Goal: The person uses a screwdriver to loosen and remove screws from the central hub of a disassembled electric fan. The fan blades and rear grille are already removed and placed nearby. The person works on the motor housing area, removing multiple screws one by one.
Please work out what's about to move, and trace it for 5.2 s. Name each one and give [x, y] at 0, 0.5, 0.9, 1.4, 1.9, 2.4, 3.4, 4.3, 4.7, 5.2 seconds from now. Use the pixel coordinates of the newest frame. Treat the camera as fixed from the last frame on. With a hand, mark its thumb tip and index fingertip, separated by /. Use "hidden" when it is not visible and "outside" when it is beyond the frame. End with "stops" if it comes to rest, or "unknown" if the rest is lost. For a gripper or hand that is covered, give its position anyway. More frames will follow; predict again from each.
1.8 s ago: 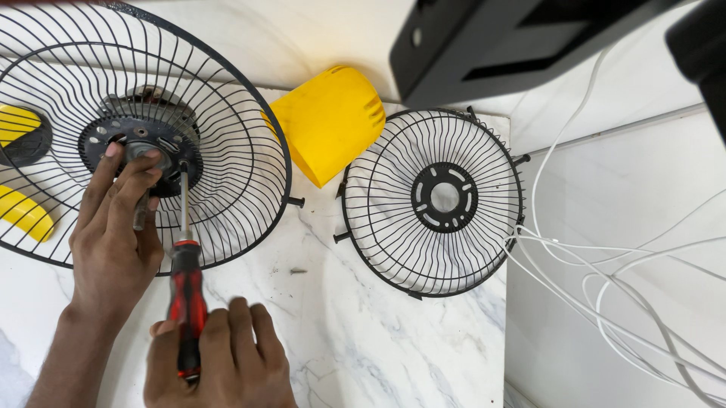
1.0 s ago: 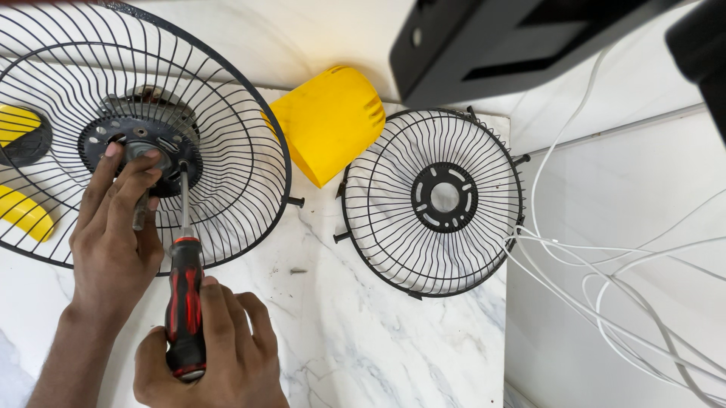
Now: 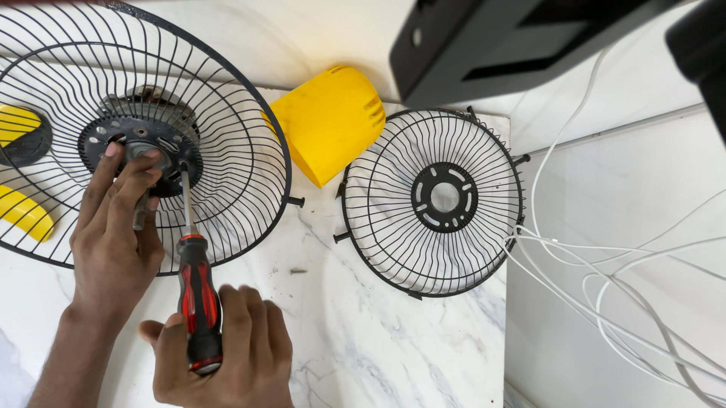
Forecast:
right hand: [154, 323]/[201, 328] [164, 323]/[183, 314] [162, 306]/[189, 322] [179, 317]/[176, 325] [157, 319]/[163, 324] [149, 327]/[177, 319] [164, 328]/[186, 310] [183, 325]/[199, 324] [176, 324]/[188, 327] [151, 328]/[188, 317]

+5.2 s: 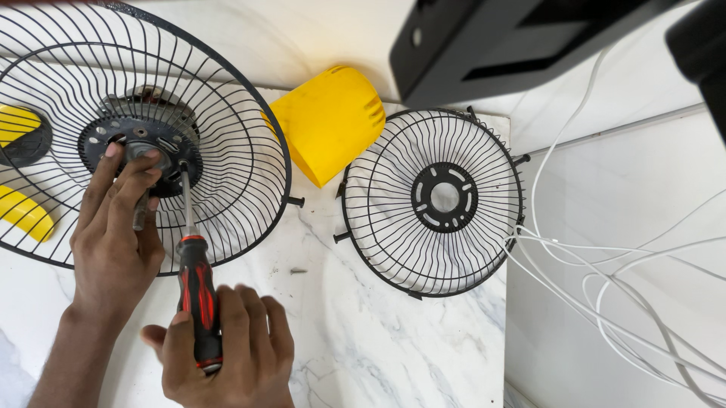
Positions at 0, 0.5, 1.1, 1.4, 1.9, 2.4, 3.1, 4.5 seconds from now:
right hand: [153, 325]/[190, 315] [169, 315]/[184, 295] [163, 328]/[194, 335] [160, 328]/[184, 335] [164, 337]/[199, 322] [165, 322]/[199, 315] [160, 335]/[212, 313] [162, 310]/[196, 301]

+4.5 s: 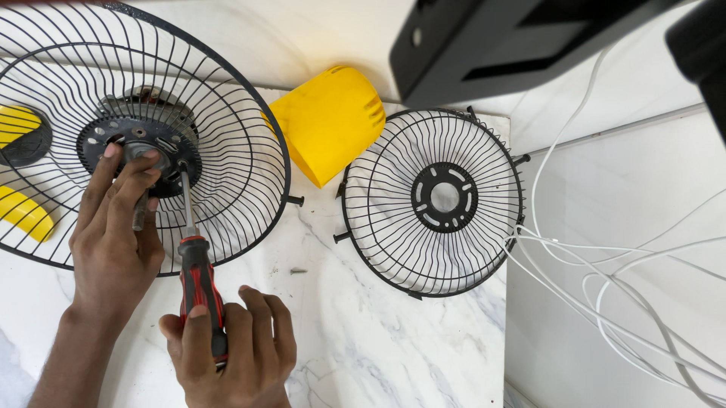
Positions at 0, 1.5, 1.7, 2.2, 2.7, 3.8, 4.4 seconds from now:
red and black screwdriver: [197, 273] [193, 273] [201, 272] [193, 274] [189, 274] [198, 292] [197, 296]
large black wire fan grille with hub: [140, 147] [139, 147] [139, 147] [139, 148] [140, 148] [142, 150] [131, 160]
left hand: [143, 199]/[150, 178] [143, 198]/[149, 177] [143, 200]/[149, 179] [142, 200]/[148, 179] [144, 201]/[148, 180] [122, 203]/[148, 174] [138, 178]/[141, 182]
right hand: [163, 309]/[196, 300] [167, 333]/[175, 327] [158, 306]/[194, 292] [161, 314]/[181, 315] [164, 323]/[166, 328] [163, 341]/[191, 329] [162, 340]/[195, 325]

